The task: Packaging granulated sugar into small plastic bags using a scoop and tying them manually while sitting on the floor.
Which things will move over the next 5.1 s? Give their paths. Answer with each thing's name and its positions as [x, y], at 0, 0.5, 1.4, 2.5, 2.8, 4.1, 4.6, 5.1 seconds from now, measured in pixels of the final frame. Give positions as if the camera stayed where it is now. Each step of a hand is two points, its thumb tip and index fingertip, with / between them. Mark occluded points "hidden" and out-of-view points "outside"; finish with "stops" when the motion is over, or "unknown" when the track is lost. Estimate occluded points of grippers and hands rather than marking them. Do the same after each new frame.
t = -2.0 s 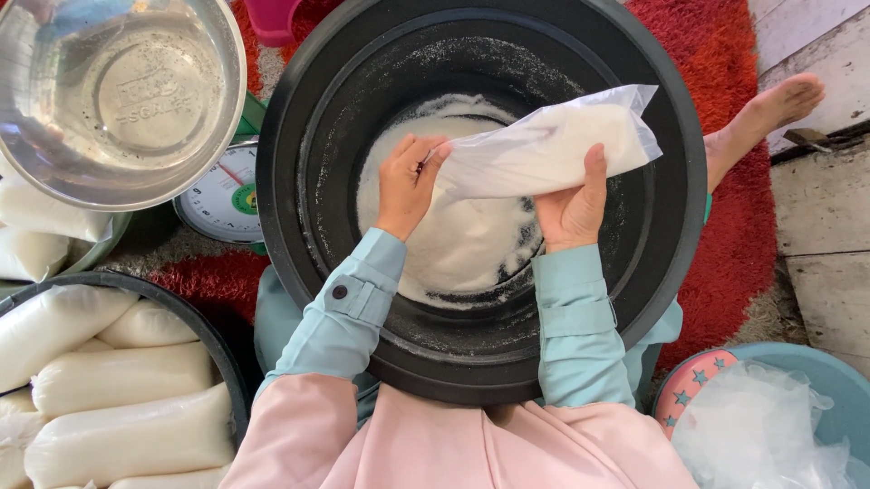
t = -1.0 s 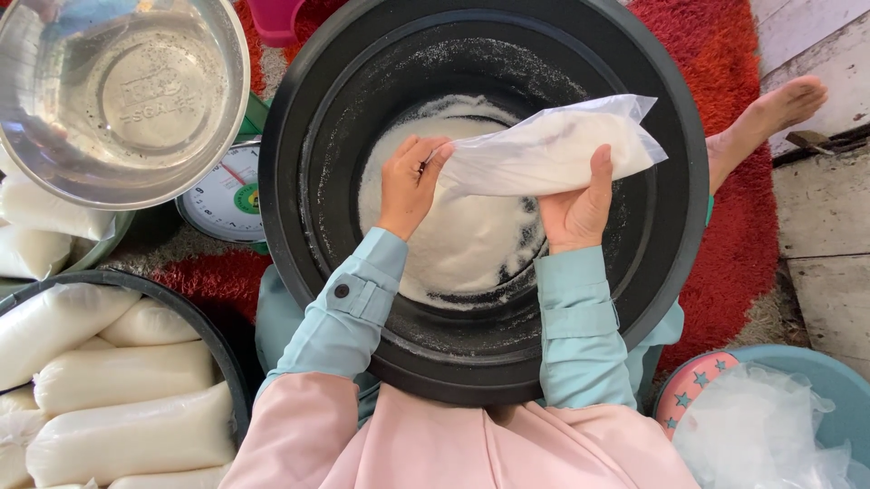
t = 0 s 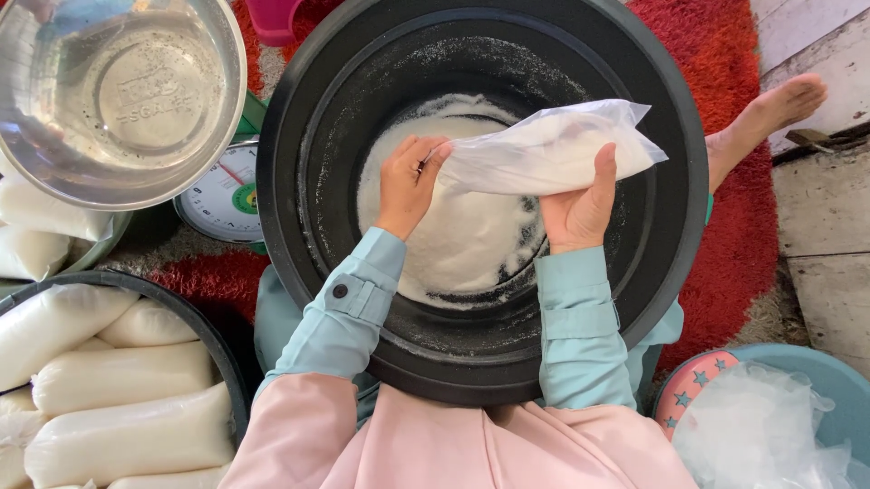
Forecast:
clear plastic sugar bag: [549, 151] [548, 151] [549, 151] [547, 150] [545, 150] [529, 166] [540, 145] [520, 149]
left hand: [446, 144]/[451, 143] [447, 145]/[450, 144] [447, 145]/[450, 146] [431, 148]/[433, 132] [421, 149]/[424, 134] [429, 171]/[437, 141] [443, 161]/[434, 144] [420, 142]/[429, 136]
right hand: [613, 155]/[594, 126] [615, 155]/[594, 125] [616, 155]/[595, 126] [612, 154]/[600, 123] [612, 155]/[607, 128] [601, 153]/[590, 148] [637, 145]/[595, 137] [599, 158]/[610, 123]

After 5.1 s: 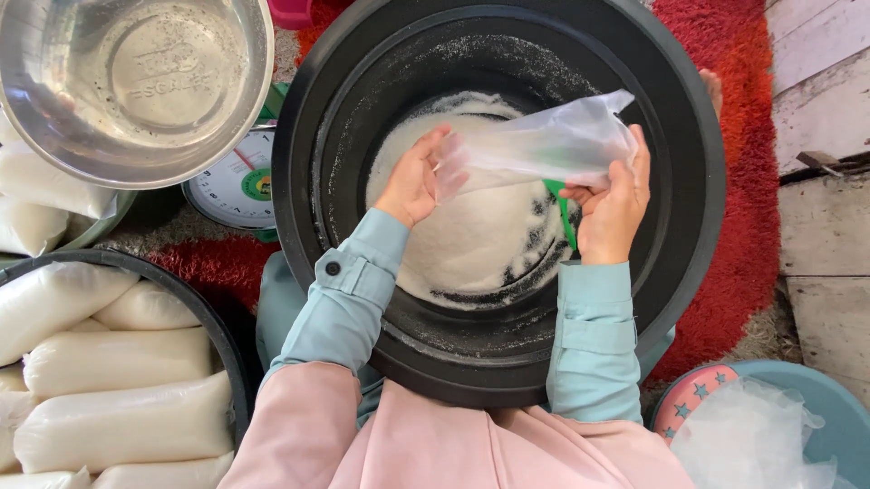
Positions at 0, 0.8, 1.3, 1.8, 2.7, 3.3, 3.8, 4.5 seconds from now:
clear plastic sugar bag: [538, 147] [537, 161] [541, 181] [547, 170] stops
left hand: [436, 133]/[444, 128] [460, 149]/[463, 125] [463, 158]/[464, 140] [462, 159]/[467, 145] [462, 156]/[463, 141] [450, 146]/[460, 131] [460, 151]/[461, 125] [461, 155]/[455, 125]
right hand: [620, 161]/[633, 126] [604, 158]/[599, 158] [623, 147]/[618, 153] [621, 153]/[635, 136] [631, 146]/[617, 158] [639, 146]/[622, 160] [630, 144]/[620, 160] [624, 145]/[616, 161]

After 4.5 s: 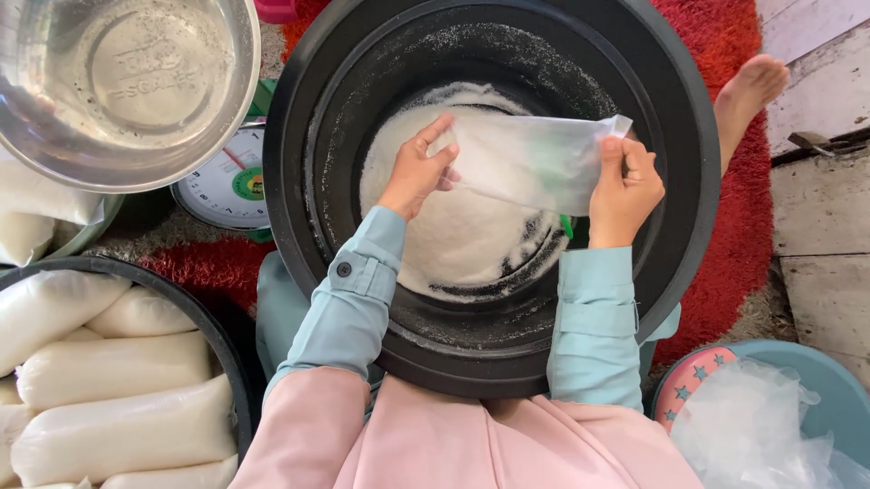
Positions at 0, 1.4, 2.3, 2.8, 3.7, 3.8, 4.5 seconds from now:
clear plastic sugar bag: [533, 162] [546, 163] [540, 165] [749, 254] [795, 474] [785, 463] hidden
left hand: [450, 150]/[443, 120] [455, 165]/[452, 121] [440, 155]/[445, 140] [472, 166]/[459, 140] [459, 171]/[453, 144] [455, 172]/[448, 145] [444, 162]/[444, 145]
right hand: [611, 136]/[605, 152] [645, 141]/[657, 124] [645, 146]/[639, 137] [845, 316]/[866, 309] [689, 407]/[726, 407] [684, 402]/[716, 403] [578, 142]/[582, 132]

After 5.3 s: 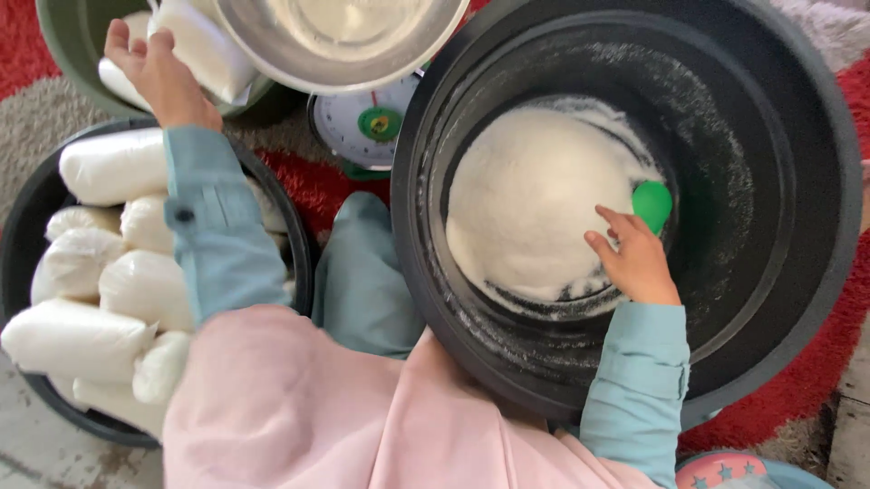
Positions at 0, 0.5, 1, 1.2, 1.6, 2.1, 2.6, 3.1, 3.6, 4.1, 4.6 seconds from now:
clear plastic sugar bag: [204, 49] [171, 82] [217, 123] [264, 165] [549, 200] [592, 200] [588, 206] [576, 214] [575, 217] stops
green plastic scoop: [651, 209] [673, 220] [679, 213] [683, 201] stops
left hand: [164, 35]/[120, 16] [194, 52]/[180, 66] unknown
right hand: [592, 236]/[599, 208] [659, 257]/[672, 245] [667, 263]/[674, 261] [704, 231]/[733, 214] [613, 251]/[641, 182] [582, 230]/[624, 179] [591, 236]/[613, 191] [591, 227]/[603, 198] [590, 221]/[599, 208] [590, 221]/[600, 212] [592, 226]/[597, 215]

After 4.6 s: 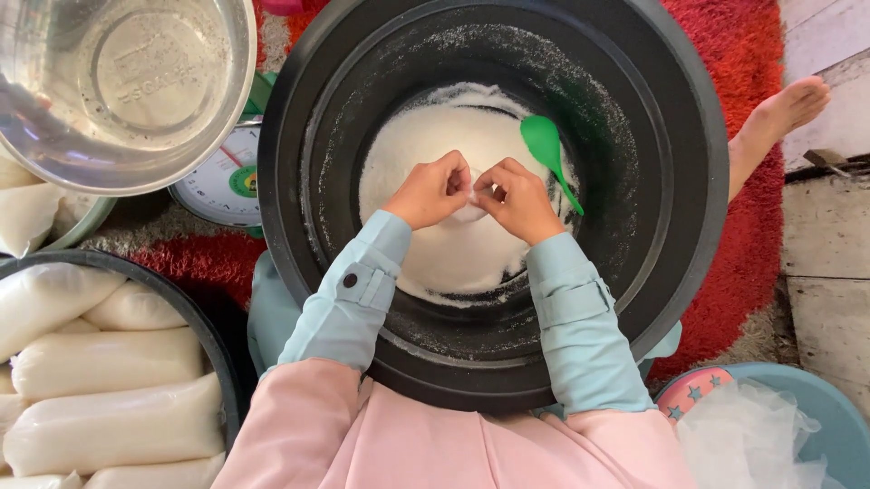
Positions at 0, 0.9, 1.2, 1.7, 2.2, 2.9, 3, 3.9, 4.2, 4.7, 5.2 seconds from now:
left hand: [461, 197]/[462, 186] [460, 196]/[463, 176] [465, 191]/[461, 180] [463, 185]/[461, 176] [458, 189]/[462, 186] [452, 193]/[467, 179] [456, 200]/[466, 184] [458, 206]/[454, 191] [454, 195]/[453, 191] [466, 191]/[457, 191] [474, 196]/[475, 154]
right hand: [479, 201]/[479, 189] [478, 200]/[483, 193] [479, 196]/[484, 190] [478, 190]/[472, 181] [472, 193]/[473, 186] [494, 195]/[487, 183] [489, 203]/[485, 188] [486, 203]/[480, 184] [494, 186]/[496, 180] [498, 186]/[499, 180] [488, 185]/[486, 179]

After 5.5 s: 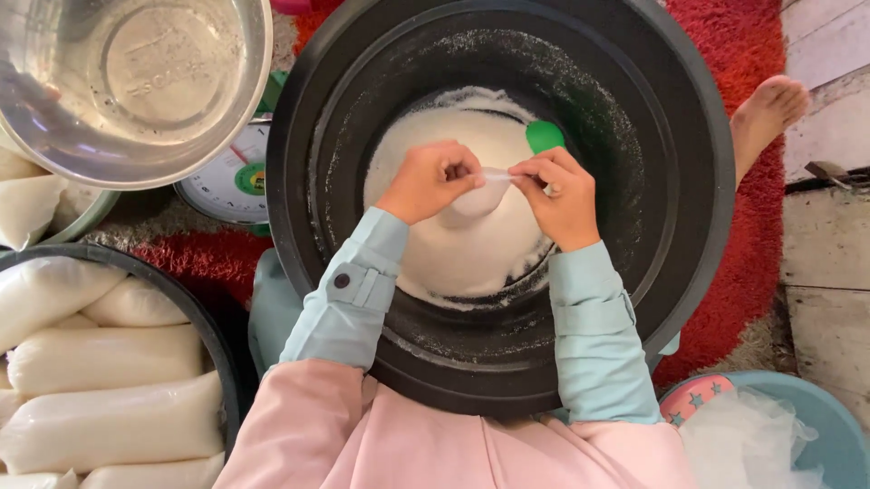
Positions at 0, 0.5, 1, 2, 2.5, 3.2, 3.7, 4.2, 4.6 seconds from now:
clear plastic sugar bag: [480, 193] [479, 191] [480, 193] [486, 200] [483, 197] [482, 178] [478, 153] [507, 151] [574, 128]
left hand: [477, 183]/[475, 179] [470, 186]/[470, 181] [474, 191]/[475, 186] [481, 197]/[479, 193] [478, 204]/[477, 174] [470, 140]/[493, 165] [412, 105]/[438, 140] [418, 116]/[448, 145] [476, 127]/[491, 131]
right hand: [510, 175]/[510, 174] [519, 186]/[518, 187] [503, 188]/[504, 171] [503, 172]/[506, 174] [507, 191]/[512, 191] [515, 169]/[524, 130] [512, 162]/[540, 128] [549, 165]/[501, 156] [607, 141]/[579, 126]

